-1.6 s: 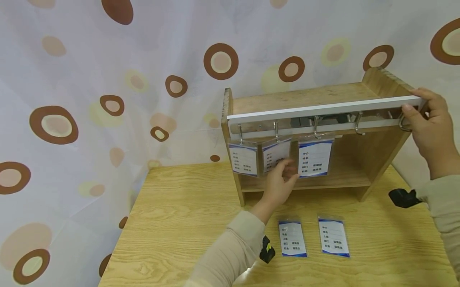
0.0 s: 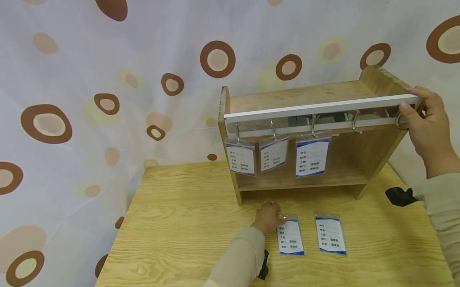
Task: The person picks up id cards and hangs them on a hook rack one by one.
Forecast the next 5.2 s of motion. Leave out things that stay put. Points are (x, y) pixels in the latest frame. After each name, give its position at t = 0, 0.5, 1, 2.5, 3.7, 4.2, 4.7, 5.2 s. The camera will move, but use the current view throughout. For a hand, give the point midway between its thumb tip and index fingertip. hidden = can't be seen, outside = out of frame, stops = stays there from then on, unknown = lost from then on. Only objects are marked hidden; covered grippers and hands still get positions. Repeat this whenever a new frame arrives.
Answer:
blue and white ID card in clear sleeve: (290, 237) (291, 237) (292, 241) (303, 220) (330, 185) (339, 176) (346, 165) (355, 162)
left hand: (286, 214) (287, 217) (287, 223) (301, 198) (327, 164) (337, 152) (346, 143) (353, 138)

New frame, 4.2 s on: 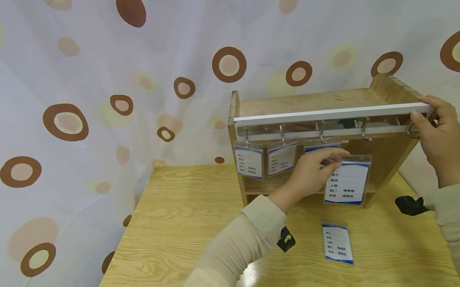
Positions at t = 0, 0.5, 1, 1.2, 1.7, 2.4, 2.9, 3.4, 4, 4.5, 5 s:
blue and white ID card in clear sleeve: (347, 181) (355, 171) (364, 168) (367, 166) (372, 167) (369, 166) (361, 158) (360, 155) stops
left hand: (345, 158) (355, 149) (363, 144) (365, 143) (368, 140) (368, 140) (365, 138) (361, 142) (341, 150) (307, 146) (274, 133)
right hand: (414, 105) (414, 106) (413, 106) (414, 106) (413, 106) (412, 106) (414, 106) (413, 105) (431, 113) (418, 154) (367, 186)

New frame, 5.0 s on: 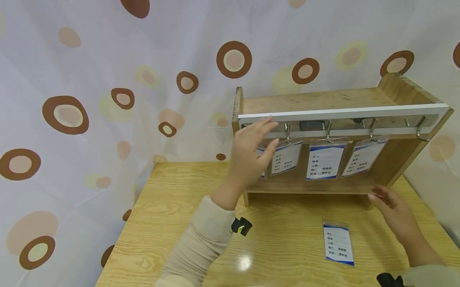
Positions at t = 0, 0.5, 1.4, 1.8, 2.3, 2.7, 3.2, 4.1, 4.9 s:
blue and white ID card in clear sleeve: (338, 243) (338, 243) (338, 243) (339, 244) (337, 245) (336, 245) (338, 242) (351, 219) (380, 198)
left hand: (280, 132) (254, 120) (249, 115) stops
right hand: (372, 188) (352, 210) (340, 223) (338, 228) (337, 229) (339, 230) (343, 223) (363, 200) (392, 179)

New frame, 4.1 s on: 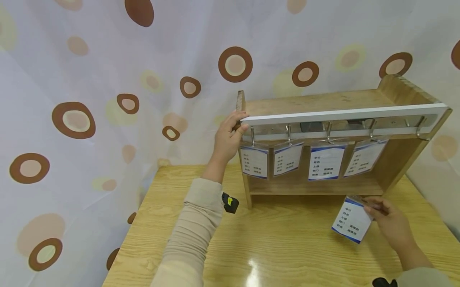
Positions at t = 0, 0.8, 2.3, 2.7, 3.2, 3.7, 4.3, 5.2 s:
blue and white ID card in clear sleeve: (354, 219) (380, 196) (412, 164) (415, 163) (415, 166) (416, 166) (416, 163) (404, 153)
right hand: (365, 201) (393, 178) (426, 139) (423, 136) (426, 136) (423, 137) stops

